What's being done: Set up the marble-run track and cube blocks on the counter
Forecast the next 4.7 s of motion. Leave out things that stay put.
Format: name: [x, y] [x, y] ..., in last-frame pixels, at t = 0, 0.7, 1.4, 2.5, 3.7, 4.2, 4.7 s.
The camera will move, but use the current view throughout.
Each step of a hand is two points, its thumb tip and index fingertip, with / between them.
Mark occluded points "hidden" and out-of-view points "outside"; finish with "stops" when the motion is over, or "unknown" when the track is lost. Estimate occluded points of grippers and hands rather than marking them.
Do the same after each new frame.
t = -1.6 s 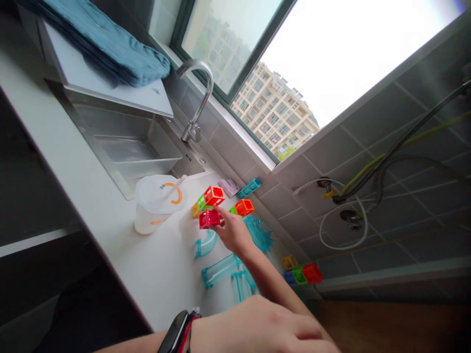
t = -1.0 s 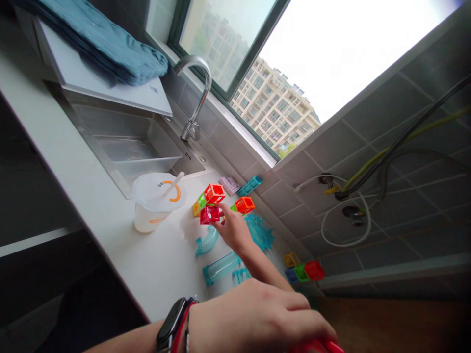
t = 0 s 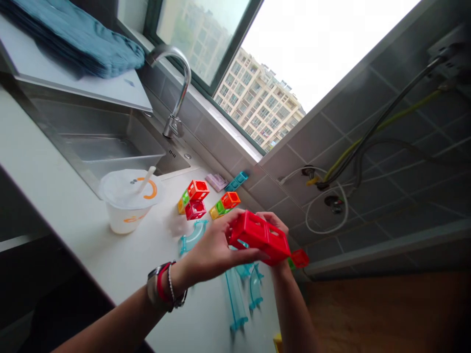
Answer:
red cube block: [247, 231] [248, 229] [242, 216] [246, 224] [250, 233] [229, 214] [227, 224]
red cube block: [274, 245] [271, 241] [289, 270] [291, 264] stops
left hand: [266, 258]/[258, 224] [266, 250]/[258, 223] [260, 234]/[248, 212] [262, 242]/[250, 219] [258, 339]/[235, 317] unknown
right hand: [260, 214]/[254, 220] [270, 256]/[273, 235] [282, 263]/[289, 270] [284, 260]/[297, 268] [255, 237]/[255, 235] [230, 217]/[236, 216] [244, 286]/[244, 277]

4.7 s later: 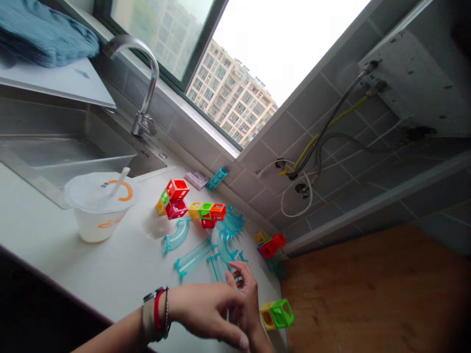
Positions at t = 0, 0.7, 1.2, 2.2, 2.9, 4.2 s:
left hand: outside/[238, 340] [257, 325]/[246, 330] [212, 314]/[194, 327] [218, 318]/[202, 334] [258, 288]/[242, 304] [220, 178]/[218, 172]
right hand: [229, 273]/[228, 265] outside [285, 340]/[295, 323] [273, 321]/[269, 307] [275, 332]/[277, 320] [271, 327]/[272, 319]

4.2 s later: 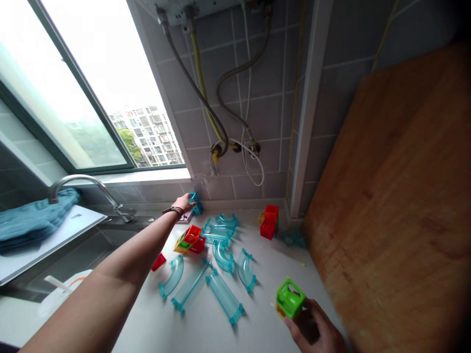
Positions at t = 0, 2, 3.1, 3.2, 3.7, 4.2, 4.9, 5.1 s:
green and yellow cube stack: [290, 299] [269, 292] stops
blue cube block: [194, 198] outside [164, 237] [166, 237] [159, 239] [160, 236] [176, 234] [175, 234]
blue cube block: [196, 205] [222, 352] [189, 236] [191, 237] [186, 240] [183, 246] [191, 253] [190, 252]
blue cube block: [198, 211] [257, 339] [207, 221] [209, 222] [206, 227] [210, 232] stops
left hand: [195, 202]/[192, 198] outside/[186, 352] [165, 243]/[175, 234] [167, 240]/[177, 234] [175, 243]/[177, 233] [172, 243]/[172, 231] [180, 251]/[174, 220] [179, 250]/[175, 221]

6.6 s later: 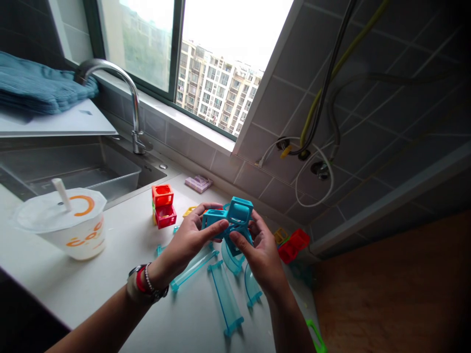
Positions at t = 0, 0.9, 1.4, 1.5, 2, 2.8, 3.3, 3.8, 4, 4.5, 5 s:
blue cube block: [214, 223] [221, 210] [217, 232] [217, 225] [218, 226] [218, 228] [218, 227] [217, 226] [216, 228] stops
blue cube block: [237, 240] [232, 236] [246, 233] [247, 231] [247, 231] [248, 231] [249, 231] [246, 235] stops
left hand: [229, 223]/[222, 207] [231, 225]/[219, 192] [220, 215]/[221, 197] [223, 224]/[223, 199] [229, 243]/[227, 204] [232, 241]/[228, 207] [232, 241]/[228, 207] [232, 242]/[224, 206] [230, 244]/[226, 211] stops
right hand: [232, 233]/[245, 208] [247, 220]/[241, 216] [241, 225]/[241, 217] [244, 223]/[245, 217] [247, 223]/[248, 220] [249, 224]/[249, 212] [249, 224]/[248, 214] [247, 224]/[248, 213] [248, 225]/[246, 215] [251, 225]/[248, 217] [250, 226]/[246, 219]

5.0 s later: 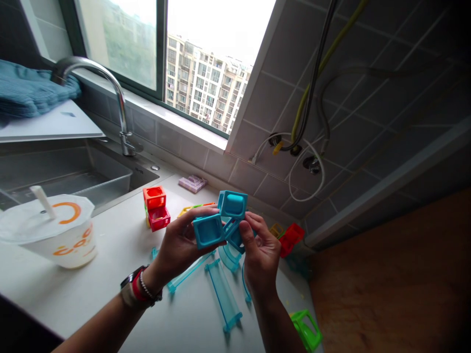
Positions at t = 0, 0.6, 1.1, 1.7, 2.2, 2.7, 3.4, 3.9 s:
blue cube block: [233, 204] [229, 204] [237, 212] [206, 300] outside [254, 352] [253, 347] [250, 345]
blue cube block: [208, 230] [198, 226] [208, 219] outside outside outside outside outside
blue cube block: [238, 234] [231, 239] [228, 243] [235, 344] outside outside outside outside
left hand: [225, 243]/[218, 212] [218, 244]/[207, 198] [217, 231]/[224, 206] [207, 329]/[199, 269] outside/[221, 312] outside/[238, 325] outside outside
right hand: [243, 224]/[239, 217] [246, 227]/[238, 218] [255, 216]/[248, 206] [239, 324]/[236, 301] outside/[258, 352] outside outside outside

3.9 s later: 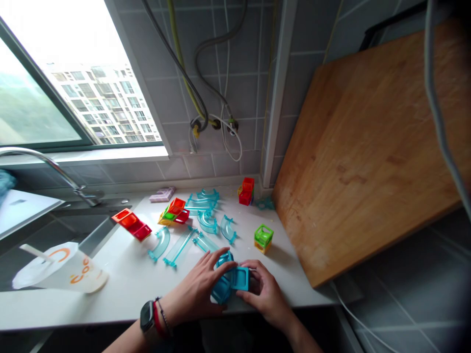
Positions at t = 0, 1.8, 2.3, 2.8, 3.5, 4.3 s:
blue cube block: [224, 262] hidden hidden [183, 272] [241, 246] [248, 186]
blue cube block: [222, 288] hidden hidden [181, 292] [223, 253] [214, 251]
blue cube block: [240, 278] [274, 269] [272, 250] stops
right hand: [239, 293]/[242, 270] [276, 275]/[284, 264] [270, 254]/[280, 246] [206, 320]/[203, 290] [238, 258]/[243, 238] [245, 186]/[254, 181]

